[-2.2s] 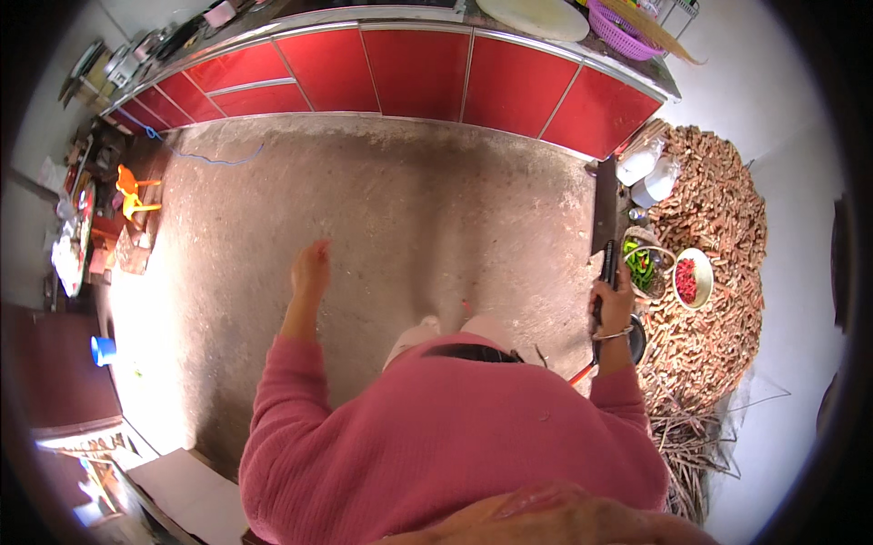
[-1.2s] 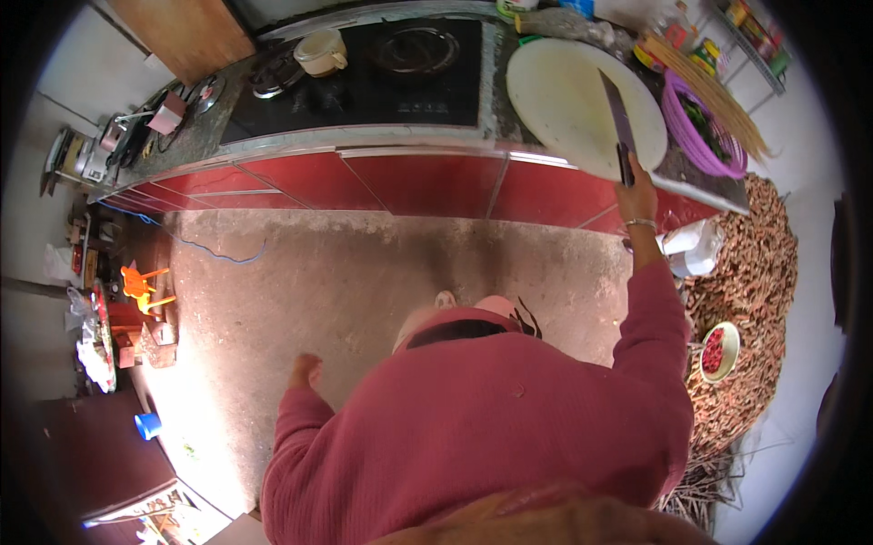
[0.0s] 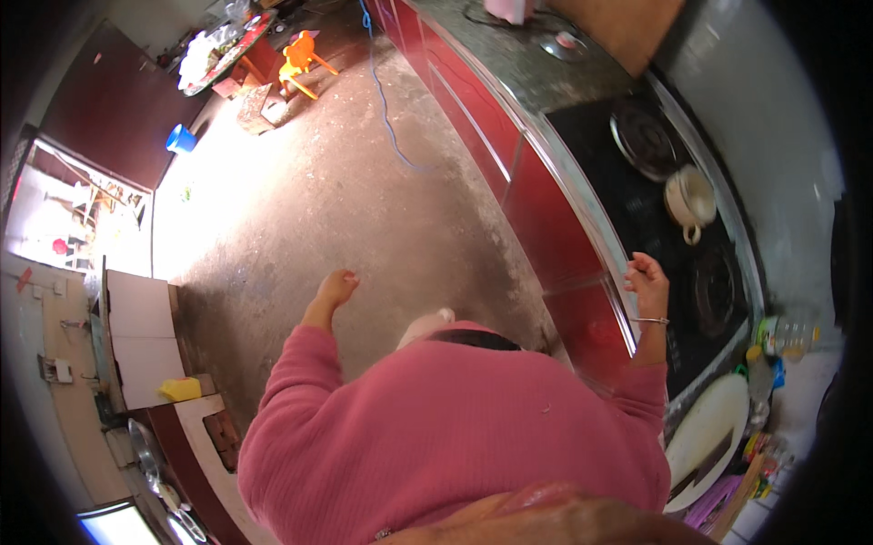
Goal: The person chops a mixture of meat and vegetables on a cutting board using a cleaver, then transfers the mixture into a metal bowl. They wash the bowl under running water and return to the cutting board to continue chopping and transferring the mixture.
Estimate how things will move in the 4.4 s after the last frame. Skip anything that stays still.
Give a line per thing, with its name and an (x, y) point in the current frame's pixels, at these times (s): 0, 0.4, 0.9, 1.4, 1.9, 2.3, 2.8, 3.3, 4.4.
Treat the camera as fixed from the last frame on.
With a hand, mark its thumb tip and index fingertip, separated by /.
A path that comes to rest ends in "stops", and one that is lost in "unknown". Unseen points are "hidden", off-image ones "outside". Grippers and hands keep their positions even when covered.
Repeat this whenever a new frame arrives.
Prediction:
left hand: (356, 280)/(352, 278) (356, 206)/(353, 203) (288, 210)/(285, 218) (283, 79)/(283, 81) (284, 91)/(280, 92) (326, 35)/(328, 35) outside outside outside
right hand: (631, 269)/(634, 253) (558, 166)/(558, 154) (467, 66)/(467, 64) (414, 70)/(417, 72) (393, 65)/(396, 67) (389, 48)/(394, 52) outside/(466, 4) outside/(462, 3) outside

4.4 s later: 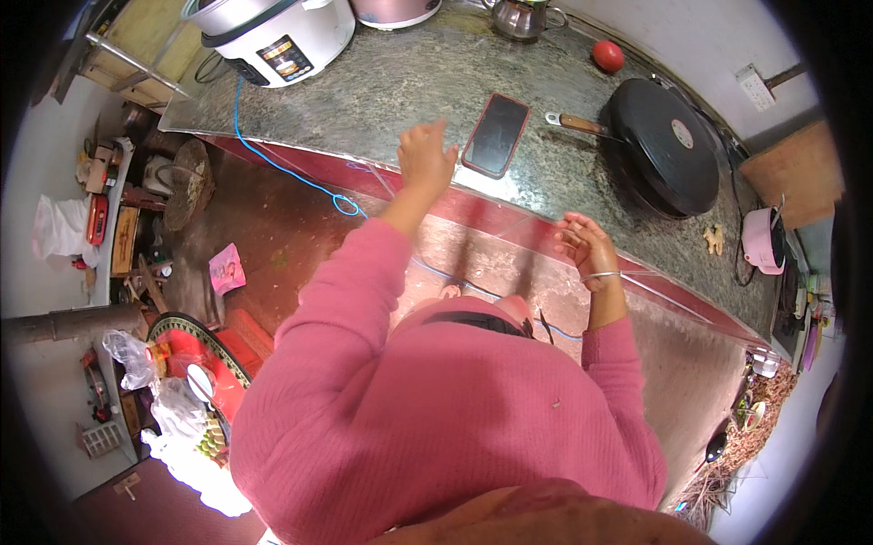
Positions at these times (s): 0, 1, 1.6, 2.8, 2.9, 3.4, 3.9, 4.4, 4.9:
pink rice cooker base: (396, 11) (396, 11) (396, 11) (396, 11) (396, 11) (396, 11) (396, 11) (396, 11) outside
left hand: (457, 150)/(443, 120) (439, 49)/(448, 33) (439, 45)/(457, 31) (510, 51)/(515, 39) (478, 45)/(476, 36) (452, 57)/(480, 43) (460, 49)/(482, 36) (432, 30)/(436, 21) (406, 13)/(402, 16)
right hand: (575, 224)/(566, 218) (568, 339)/(565, 341) (560, 343)/(557, 346) (566, 349)/(563, 352) (564, 351)/(561, 354) (562, 355)/(558, 358) (562, 354)/(558, 358) (558, 351)/(556, 355) (563, 340)/(560, 344)

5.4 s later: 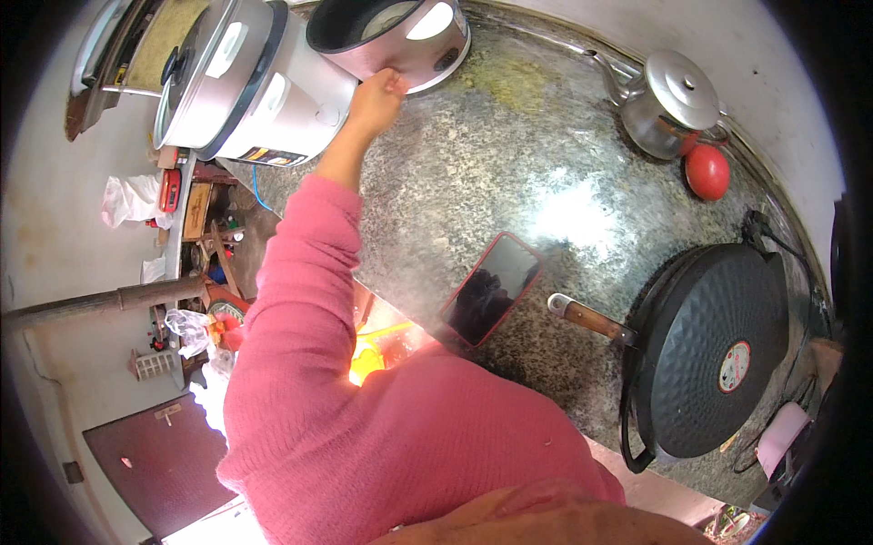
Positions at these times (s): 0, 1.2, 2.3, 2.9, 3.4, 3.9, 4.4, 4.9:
white rice cooker with steamer: (252, 86) (222, 98) (200, 87) stops
pink rice cooker base: (391, 38) (389, 48) (389, 48) (389, 48) (388, 32) (289, 134) (265, 156) (276, 146)
left hand: (392, 90)/(394, 82) (277, 110)/(278, 95) (350, 95)/(359, 75) (325, 79)/(327, 70) (344, 39)/(353, 47) (247, 155)/(248, 138) (235, 182)/(229, 161) (240, 168)/(236, 150)
right hand: (559, 419)/(556, 419) (508, 395)/(507, 395) (509, 404)/(508, 405) (509, 398)/(507, 400) (505, 403)/(503, 404) (512, 401)/(510, 402) (522, 397)/(521, 397) (520, 399)/(519, 399)

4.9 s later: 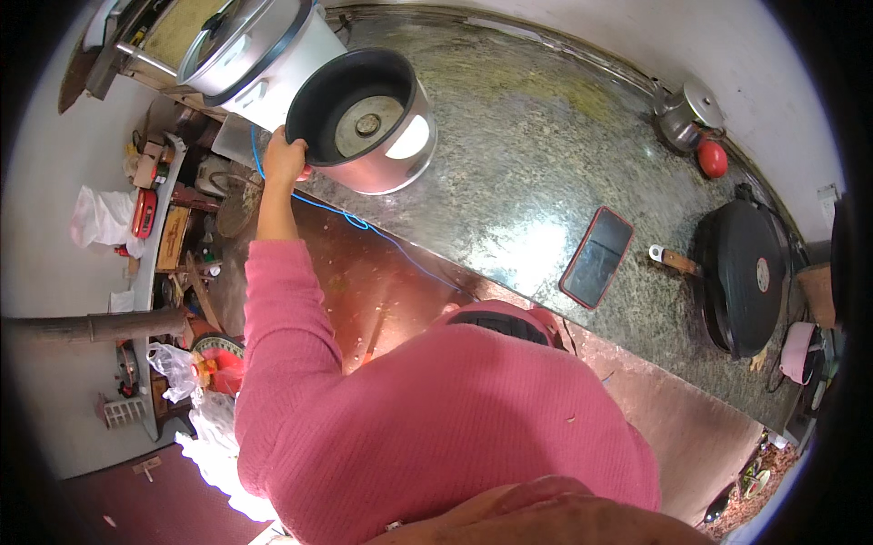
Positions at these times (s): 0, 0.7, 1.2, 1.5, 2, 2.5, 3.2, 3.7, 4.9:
smartphone in red case: (596, 258) (596, 258) (596, 258) (596, 258) (596, 258) (556, 232) (507, 205) (510, 208) (494, 195)
pink rice cooker base: (362, 121) (353, 107) (364, 102) (364, 102) (364, 102) (359, 100) (360, 87) stops
round black electric griddle: (746, 277) (746, 277) (746, 277) (746, 277) (746, 277) (746, 277) (746, 277) (746, 277) (717, 282)
pan with wooden handle: (677, 260) (677, 260) (677, 260) (677, 260) (677, 260) (677, 260) (677, 260) (677, 260) (633, 261)
left hand: (301, 145)/(290, 128) (287, 127)/(273, 120) (268, 105)/(249, 108) (346, 131)/(349, 133) (498, 240)/(503, 218) (398, 158)/(383, 127) (424, 183)/(403, 150) (530, 193)/(515, 148) (491, 228)/(488, 172)
right hand: (567, 394)/(565, 396) (566, 397)/(563, 400) (571, 404)/(568, 406) (608, 360)/(600, 352) (604, 300)/(613, 265) (568, 265)/(576, 230) (528, 240)/(524, 206) (703, 372)/(692, 366) (768, 303)/(762, 301)

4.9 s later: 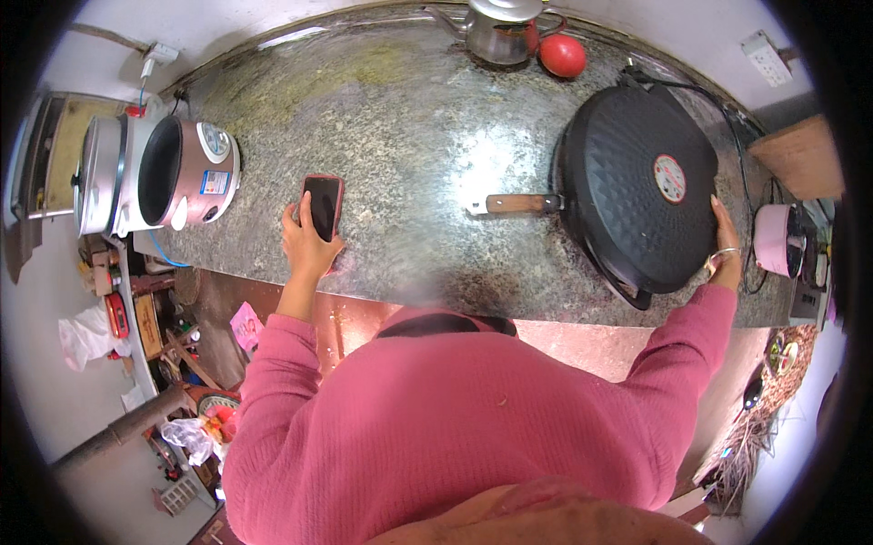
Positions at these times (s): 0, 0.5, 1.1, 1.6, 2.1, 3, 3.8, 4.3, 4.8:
smartphone in red case: (322, 208) (311, 224) (304, 233) stops
round black electric griddle: (642, 187) (554, 168) (563, 172) (530, 180) (472, 199) (397, 187) (391, 189) (399, 181) (405, 152)
pan with wooden handle: (514, 203) (406, 181) (410, 170) hidden hidden hidden hidden (325, 313) (311, 279)
left hand: (334, 238)/(304, 193) (322, 253)/(297, 208) (432, 161)/(427, 160) (417, 189)/(426, 179) (368, 242)/(373, 215) (323, 263)/(322, 248) (351, 288)/(326, 250) (400, 292)/(356, 258) (352, 244)/(336, 220)
right hand: (713, 198)/(708, 195) (649, 196)/(651, 188) (660, 175)/(655, 169) (633, 189)/(629, 175) (579, 178)/(577, 163) (575, 83)/(591, 88) (510, 121)/(496, 96) (488, 144)/(486, 100) (550, 106)/(570, 77)

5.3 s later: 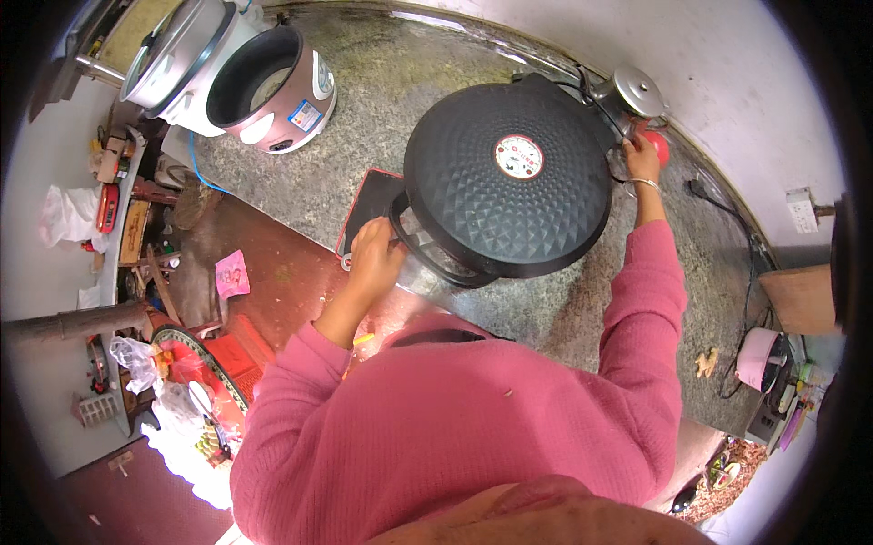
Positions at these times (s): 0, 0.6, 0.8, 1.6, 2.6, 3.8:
round black electric griddle: (507, 178) (510, 176) (511, 183) (505, 190) (501, 184) (479, 128)
pan with wooden handle: (360, 253) (361, 256) (363, 251) (370, 233) stops
left hand: (402, 245)/(395, 226) (412, 257)/(409, 233) (399, 259)/(390, 230) (376, 250)/(363, 217) (411, 270)/(409, 243) (382, 257)/(340, 227)
right hand: (624, 139)/(633, 134) (640, 151)/(638, 141) (619, 208)/(620, 201) (591, 207)/(591, 168) (563, 206)/(596, 170) (629, 244)/(641, 230)

